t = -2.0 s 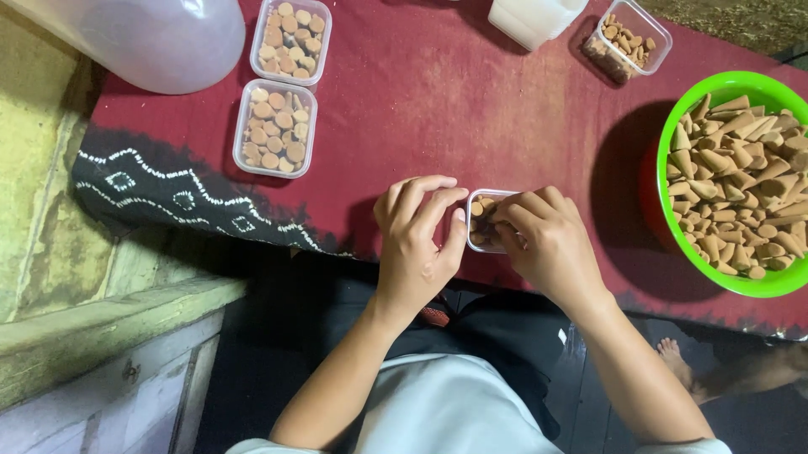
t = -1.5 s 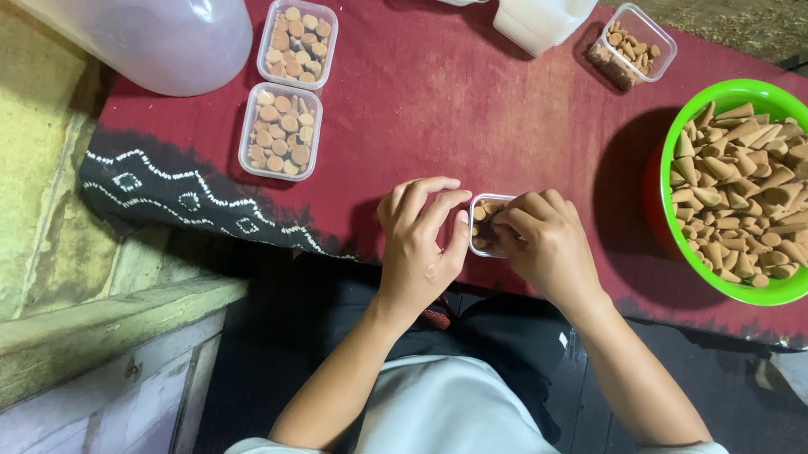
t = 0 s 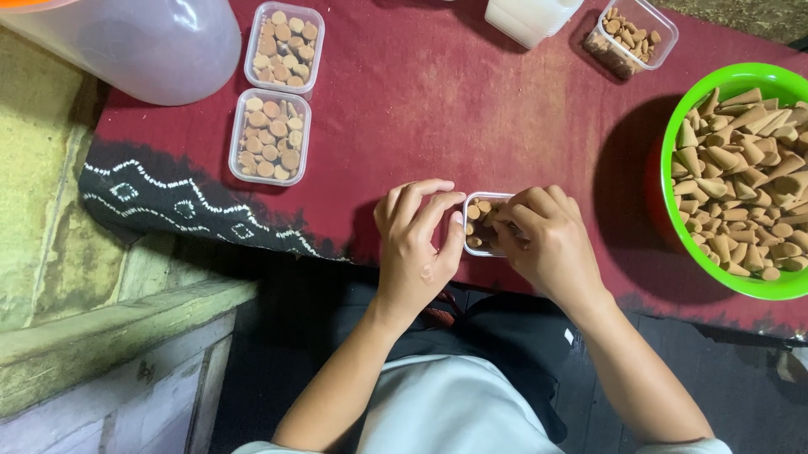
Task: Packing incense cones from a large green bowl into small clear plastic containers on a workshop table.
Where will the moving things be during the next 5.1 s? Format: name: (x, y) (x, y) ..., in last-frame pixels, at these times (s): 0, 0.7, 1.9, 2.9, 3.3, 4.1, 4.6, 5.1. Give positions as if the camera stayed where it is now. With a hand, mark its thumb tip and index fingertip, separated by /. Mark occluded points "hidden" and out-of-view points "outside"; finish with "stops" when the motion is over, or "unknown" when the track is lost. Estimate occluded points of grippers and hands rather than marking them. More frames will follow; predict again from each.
tan incense cone: hidden hidden hidden hidden (575, 236) (501, 236) (522, 237) (518, 231)
left hand: (457, 214)/(465, 202) (475, 213)/(484, 200) (739, 270)/(755, 250) (677, 283)/(695, 262) (485, 242)/(500, 228) (461, 242)/(469, 227) (461, 239)/(470, 226) (484, 238)/(492, 226)
right hand: (499, 224)/(503, 223) (524, 219)/(527, 213) (747, 261)/(763, 257) (776, 252)/(795, 229) (567, 243)/(580, 221) (502, 237)/(502, 232) (535, 225)/(532, 211) (531, 229)/(531, 218)

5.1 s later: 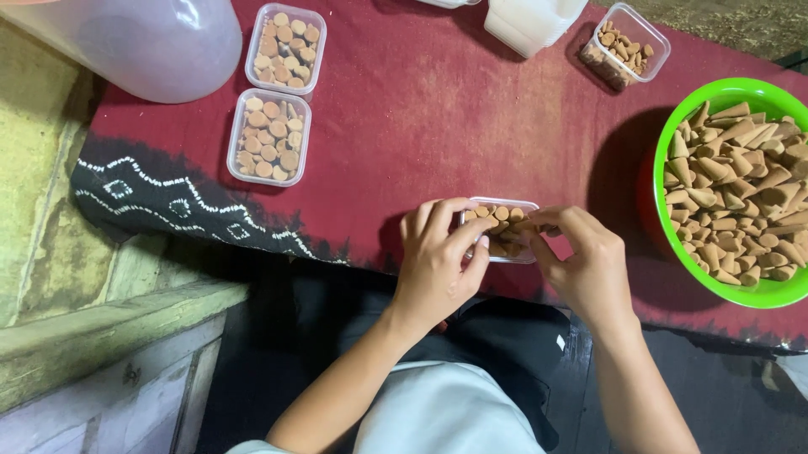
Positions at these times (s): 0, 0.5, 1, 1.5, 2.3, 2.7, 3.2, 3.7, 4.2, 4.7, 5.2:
tan incense cone: hidden hidden hidden hidden hidden hidden hidden hidden (739, 276) (513, 242) (488, 238)
left hand: (482, 240)/(490, 228) (488, 237)/(500, 225) (484, 237)/(496, 227) (472, 231)/(484, 221) (630, 228)/(653, 192) (664, 248)/(723, 234) (668, 253)/(725, 243) (648, 261)/(711, 243) (582, 267)/(630, 245) (448, 248)/(483, 230) (432, 248)/(463, 227)
right hand: (528, 232)/(529, 220) (515, 231)/(520, 228) (515, 233)/(516, 231) (519, 233)/(516, 230) (671, 220)/(676, 217) (714, 255)/(730, 245) (727, 257)/(732, 246) (721, 259)/(728, 250) (722, 240)/(730, 235) (525, 250)/(523, 231) (493, 243)/(494, 234)

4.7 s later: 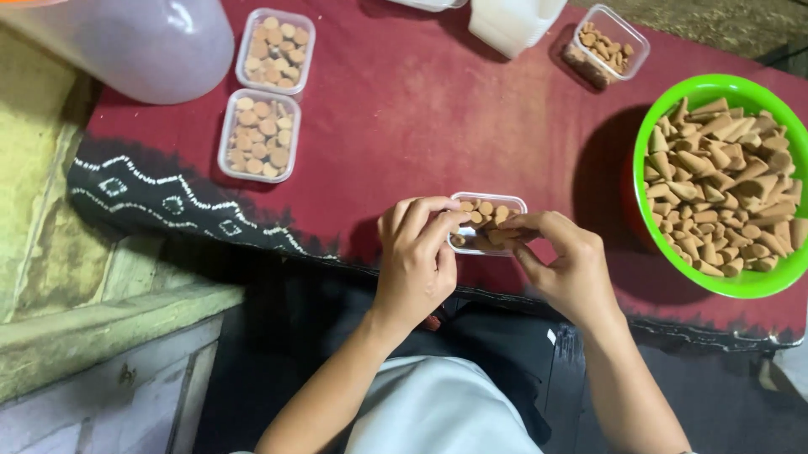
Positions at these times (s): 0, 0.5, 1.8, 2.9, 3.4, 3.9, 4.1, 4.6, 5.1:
tan incense cone: (500, 236) (476, 233) (558, 343) (472, 232) (472, 232) (483, 239) (483, 239) hidden hidden
left hand: (436, 241)/(469, 223) (420, 242)/(450, 220) (569, 349)/(565, 326) (426, 228)/(424, 212) (420, 220)/(422, 206) (447, 248)/(450, 234) (480, 269)/(483, 253) (528, 298)/(528, 295) (681, 289)/(666, 293)
right hand: (511, 243)/(508, 224) (481, 237)/(481, 228) (564, 355)/(583, 346) (484, 234)/(476, 225) (482, 236)/(472, 230) (515, 243)/(518, 242) (534, 265)/(536, 262) (589, 304)/(568, 290) (713, 311)/(703, 294)

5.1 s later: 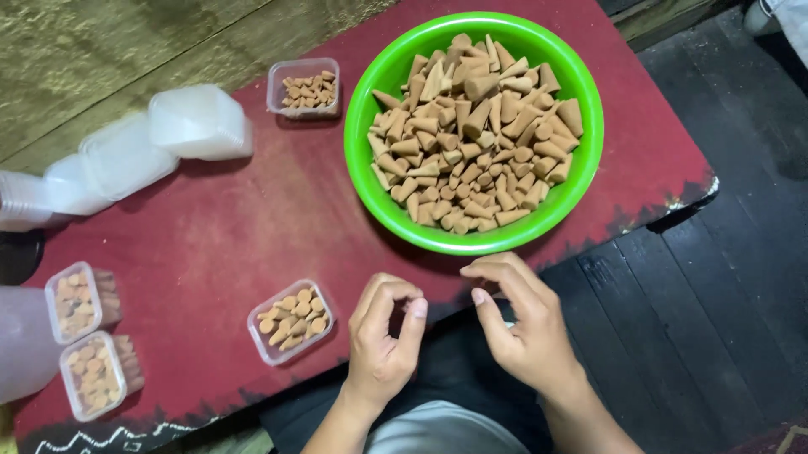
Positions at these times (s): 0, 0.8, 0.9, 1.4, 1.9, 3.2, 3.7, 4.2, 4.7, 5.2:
pale tan incense cone: hidden hidden hidden (498, 158) (326, 339) (261, 353) (262, 357) (261, 360) (293, 335) (288, 327)
left hand: (416, 300)/(419, 305) (463, 167)/(439, 120) (465, 161)/(439, 117) (445, 179)/(427, 144) (294, 351)/(298, 342) (238, 360)/(236, 354) (239, 364)/(236, 358) (242, 361)/(233, 356) (194, 364)/(207, 352) (246, 356)/(246, 348)
right hand: (480, 287)/(464, 275) (503, 143)/(507, 126) (497, 144)/(503, 127) (502, 164)/(510, 158) (343, 342)/(344, 324) (279, 350)/(279, 332) (282, 355)/(283, 337) (272, 364)/(270, 341) (295, 336)/(292, 329) (293, 329)/(285, 317)

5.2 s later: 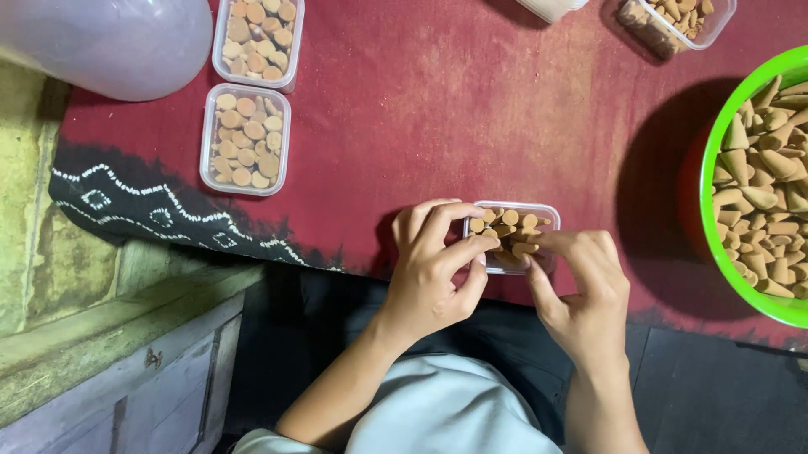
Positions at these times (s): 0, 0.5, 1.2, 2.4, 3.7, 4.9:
pale tan incense cone: (524, 250) (514, 249) (509, 245) (498, 251) hidden hidden
left hand: (479, 253)/(493, 247) (474, 253)/(487, 241) (481, 256)/(495, 236) (485, 266)/(501, 235) (510, 269)/(503, 231) (468, 263)/(485, 227)
right hand: (526, 254)/(532, 239) (519, 252)/(523, 245) (514, 252)/(516, 243) (514, 261)/(513, 253) (494, 252)/(505, 254) (495, 244)/(509, 253)

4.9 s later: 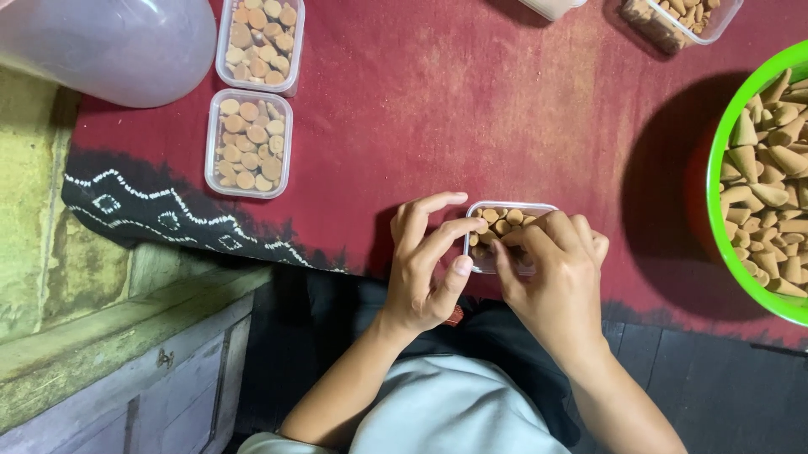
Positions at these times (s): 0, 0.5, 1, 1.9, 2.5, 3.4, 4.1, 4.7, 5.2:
left hand: (467, 262)/(485, 226) (484, 252)/(483, 232) (485, 249)/(482, 232) (470, 245)/(472, 242) (474, 242)/(474, 235) (470, 233)/(469, 230) stops
right hand: (496, 243)/(510, 251) (495, 242)/(503, 250) (491, 242)/(505, 253) (489, 243)/(491, 242) (497, 246)/(498, 245) (494, 245)/(494, 244) (494, 239)/(492, 238) stops

